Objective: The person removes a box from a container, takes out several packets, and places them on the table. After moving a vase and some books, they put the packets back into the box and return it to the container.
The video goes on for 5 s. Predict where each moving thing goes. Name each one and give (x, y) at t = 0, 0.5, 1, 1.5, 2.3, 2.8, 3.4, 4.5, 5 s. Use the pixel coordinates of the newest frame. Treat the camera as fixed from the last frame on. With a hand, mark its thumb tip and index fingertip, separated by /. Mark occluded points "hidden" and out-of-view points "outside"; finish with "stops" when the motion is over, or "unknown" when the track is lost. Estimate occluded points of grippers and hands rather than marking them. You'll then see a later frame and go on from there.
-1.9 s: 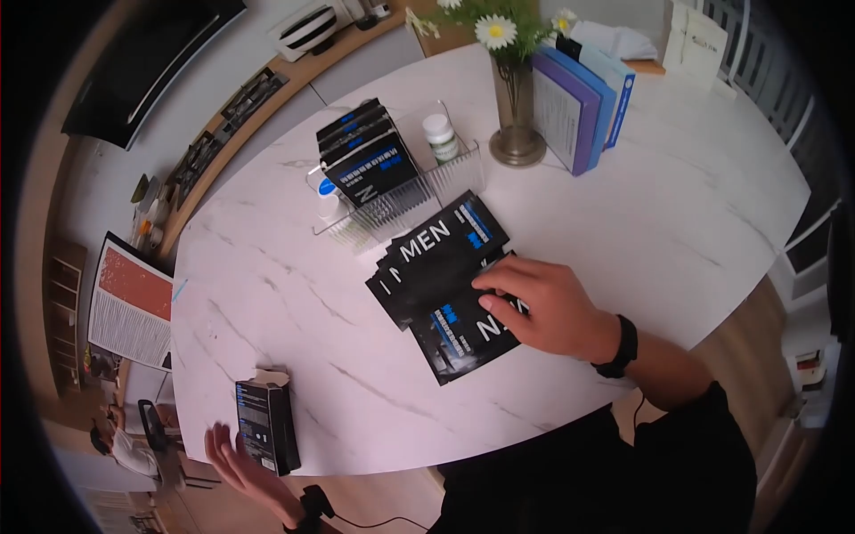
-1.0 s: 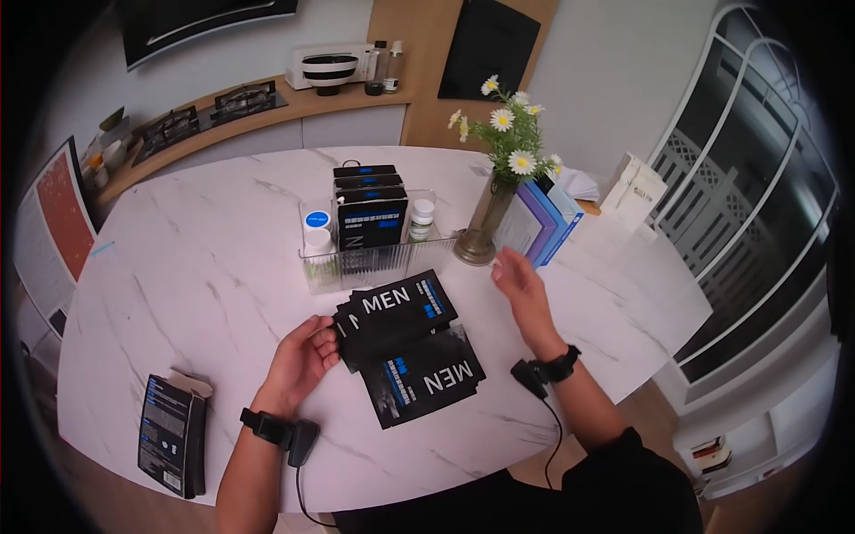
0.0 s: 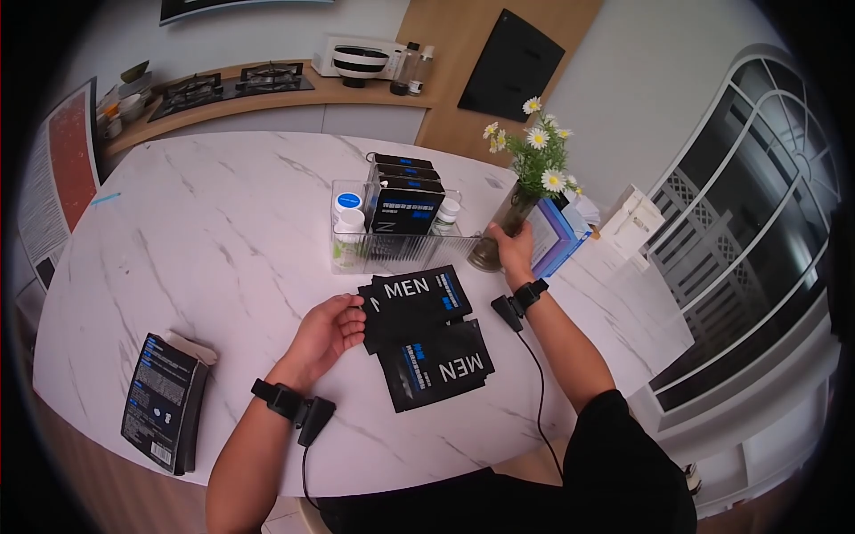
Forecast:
glass vase with daisies: (510, 218) (513, 238) (547, 305) (556, 394) (376, 443) (275, 277) (302, 202) stops
right hand: (492, 225)/(510, 218) (494, 250)/(513, 239) (528, 322)/(542, 299) (537, 417)/(543, 385) (451, 472)/(427, 427) (520, 364)/(516, 349) (526, 349)/(522, 335) (484, 253)/(481, 231) (412, 216)/(410, 180)

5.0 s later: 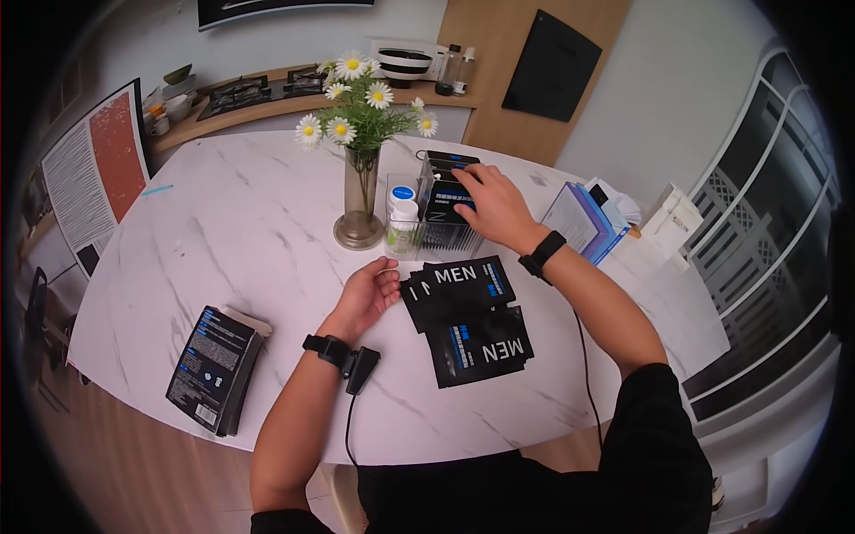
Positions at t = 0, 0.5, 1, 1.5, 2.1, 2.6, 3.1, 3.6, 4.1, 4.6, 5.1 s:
black MEN box: (452, 214) (453, 215) (523, 167) (497, 302) (459, 344) (456, 349) (458, 333) (447, 348) (424, 320) (388, 273) (452, 341)
black MEN packet: hidden hidden hidden hidden hidden hidden hidden hidden (541, 287) (506, 267) (506, 267)
left hand: (383, 260)/(393, 264) (384, 260)/(395, 266) (385, 260)/(396, 265) (448, 263)/(458, 275) (451, 317)/(434, 302) (453, 323)/(427, 293) (433, 303)/(435, 310) (436, 318)/(433, 312) (398, 286)/(412, 287) (364, 255)/(380, 253) (431, 303)/(435, 306)
right hand: (461, 206)/(459, 174) (464, 208)/(468, 181) (568, 166)/(576, 148) (551, 293)/(552, 265) (533, 325)/(517, 297) (527, 338)/(517, 299) (545, 321)/(537, 300) (532, 336)/(530, 310) (562, 292)/(562, 293) (551, 295)/(547, 277) (531, 340)/(535, 291)

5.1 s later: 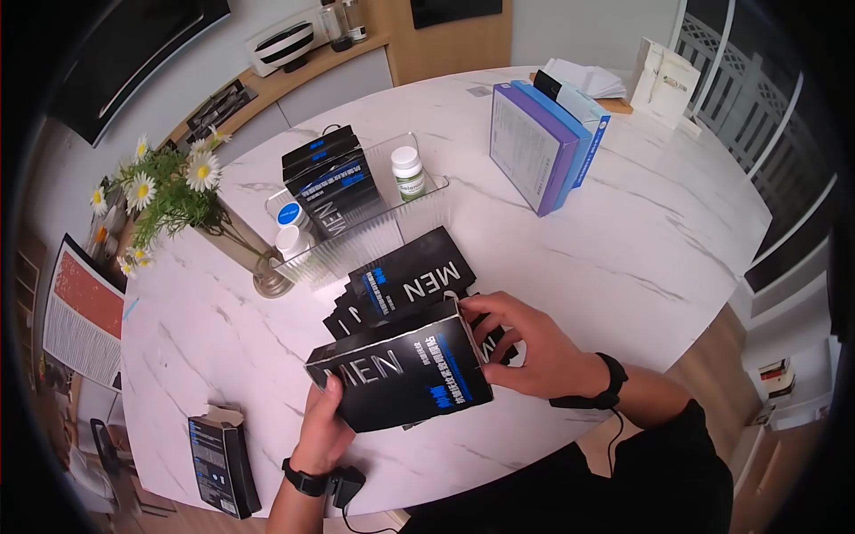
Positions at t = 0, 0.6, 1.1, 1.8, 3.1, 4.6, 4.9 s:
black MEN box: (401, 374) (324, 340) (294, 328) (399, 360) (389, 356) (400, 364) (294, 328)
black MEN packet: hidden (460, 269) (430, 336) hidden hidden hidden hidden
black MEN packet: hidden hidden hidden hidden hidden (488, 320) (464, 268)
left hand: (325, 375)/(356, 350) (258, 353)/(288, 331) (242, 349)/(262, 330) (331, 372)/(356, 349) (313, 365)/(341, 346) (317, 375)/(343, 349) (243, 358)/(258, 338)
right hand: (481, 372)/(463, 303) (538, 254)/(530, 258) (513, 278)/(510, 256) (486, 356)/(471, 304) (485, 348)/(472, 291) (487, 345)/(481, 283) (518, 270)/(515, 281)

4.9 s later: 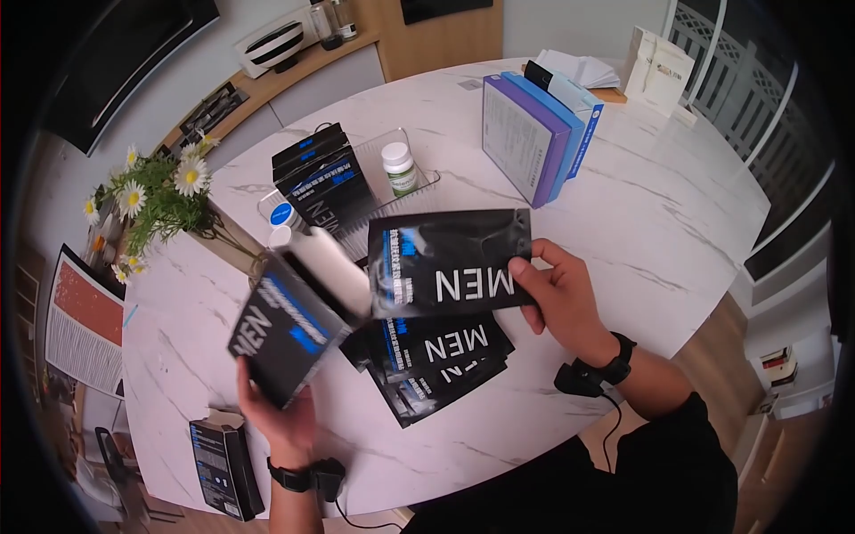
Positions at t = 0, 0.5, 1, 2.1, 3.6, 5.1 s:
black MEN box: (289, 328) (338, 338) (399, 366) (402, 370) (395, 361) (389, 364)
black MEN packet: (450, 263) (415, 269) (415, 269) (415, 269) (415, 269) hidden
left hand: (239, 361)/(253, 340) (267, 355)/(291, 335) (327, 384)/(344, 350) (331, 383)/(353, 352) (319, 375)/(344, 346) (312, 373)/(338, 347)
right hand: (511, 264)/(509, 274) (492, 302)/(483, 262) (478, 344)/(470, 285) (475, 359)/(463, 280) (475, 371)/(459, 291) (476, 340)/(469, 278)

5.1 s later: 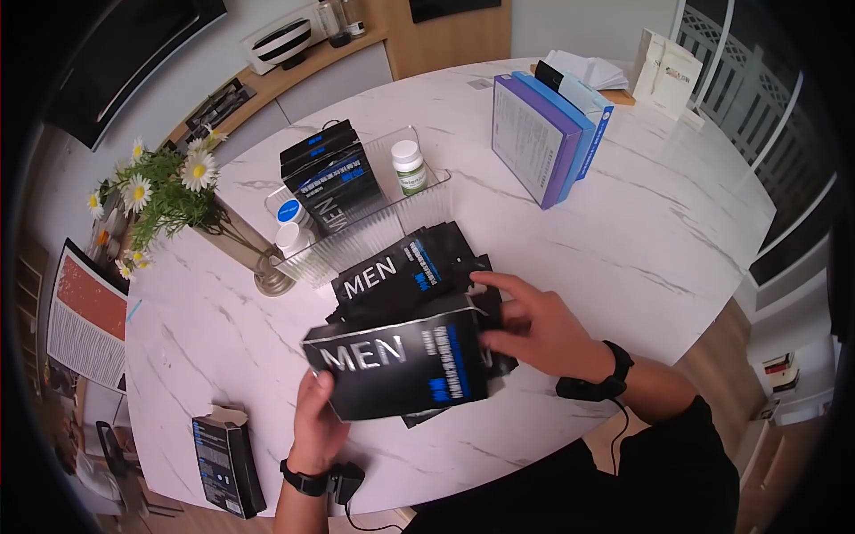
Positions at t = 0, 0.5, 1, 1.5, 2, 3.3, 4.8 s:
black MEN box: (397, 363) (306, 349) (309, 347) (311, 327) (179, 445) (205, 472) (187, 471)
black MEN packet: (486, 320) (482, 280) (413, 344) stops
left hand: (319, 372)/(346, 346) (267, 358)/(291, 330) (266, 357)/(288, 330) (258, 354)/(274, 329) (153, 492)/(144, 479) (255, 458)/(243, 441) (321, 326)/(337, 327)
right hand: (485, 341)/(479, 278) (543, 249)/(530, 252) (501, 293)/(489, 254) (489, 360)/(473, 334) (486, 365)/(471, 351) (484, 368)/(466, 355) (475, 347)/(464, 334)

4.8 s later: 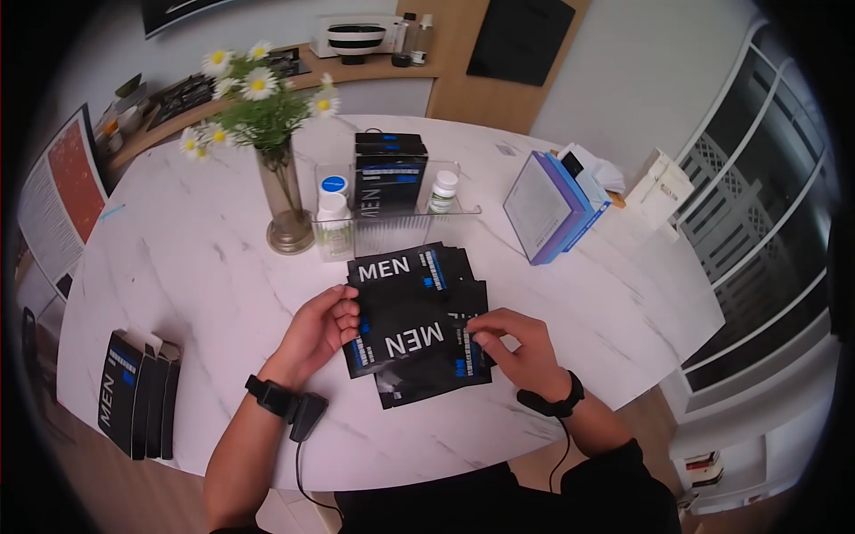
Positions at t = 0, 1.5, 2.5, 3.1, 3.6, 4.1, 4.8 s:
glossy black MEN box: (389, 190) (389, 190) (397, 323) (393, 338) (393, 342) (365, 325) (356, 302)
black MEN packet: hidden hidden hidden hidden hidden (481, 285) (478, 262)
left hand: (340, 289)/(355, 295) (334, 285)/(351, 292) (370, 306)/(377, 307) (351, 319)/(363, 316) (362, 356)/(371, 323) (321, 313)/(347, 303) (304, 295)/(336, 296)
right hand: (479, 338)/(474, 325) (398, 193)/(393, 161) (493, 303)/(475, 304) (476, 326)/(475, 312) (481, 331)/(483, 307) (506, 289)/(506, 288) (516, 286)/(522, 264)

